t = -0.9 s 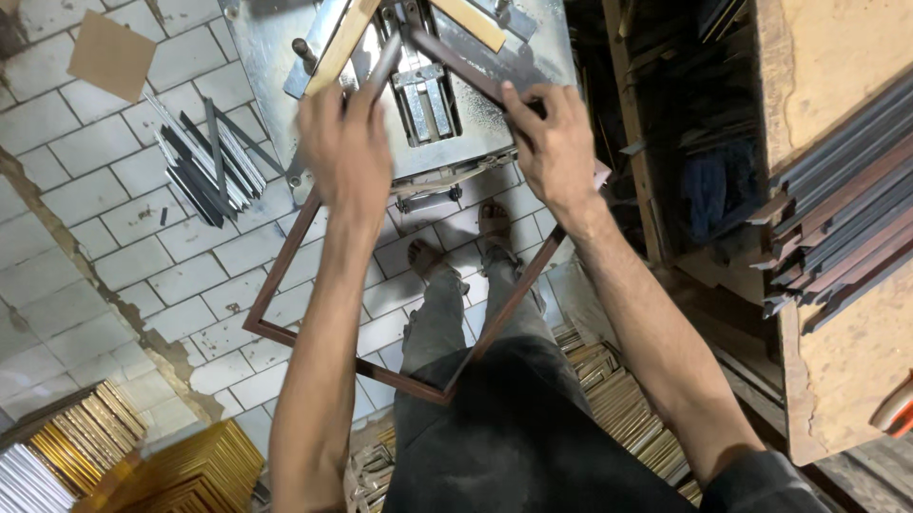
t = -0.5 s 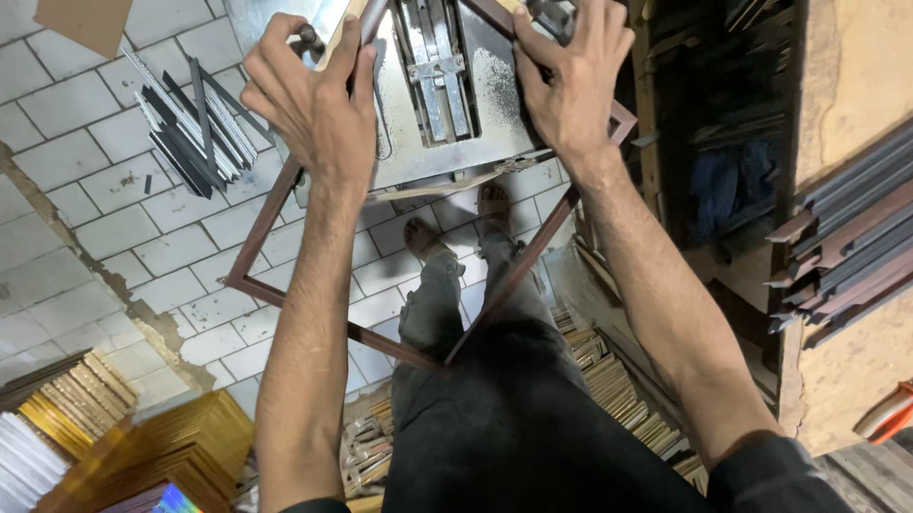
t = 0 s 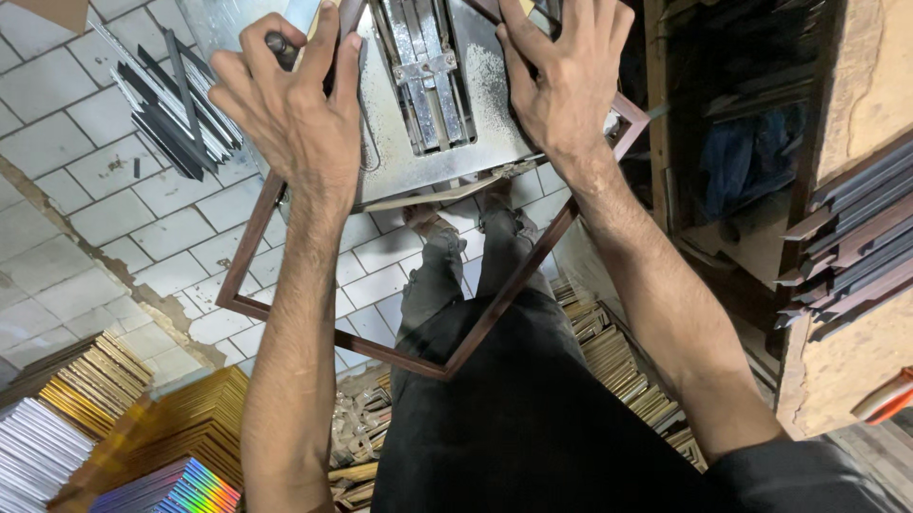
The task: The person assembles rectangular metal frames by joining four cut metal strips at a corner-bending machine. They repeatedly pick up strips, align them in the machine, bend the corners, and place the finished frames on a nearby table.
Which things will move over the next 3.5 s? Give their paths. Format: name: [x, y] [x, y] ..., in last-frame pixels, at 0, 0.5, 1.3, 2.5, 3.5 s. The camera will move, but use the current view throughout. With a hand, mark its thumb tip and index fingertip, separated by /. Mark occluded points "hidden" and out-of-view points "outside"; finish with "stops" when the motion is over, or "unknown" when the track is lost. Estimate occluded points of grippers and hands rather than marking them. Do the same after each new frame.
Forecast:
brown rectangular frame: [431, 188] [430, 187] [427, 179] [428, 169] [894, 347]
left hand: [349, 48]/[328, 11] [357, 33]/[335, 19] [357, 24]/outside [247, 231]/[245, 239] [848, 243]/[829, 218]
right hand: [515, 36]/outside [506, 32]/[504, 27] [498, 46]/outside [486, 43]/outside outside

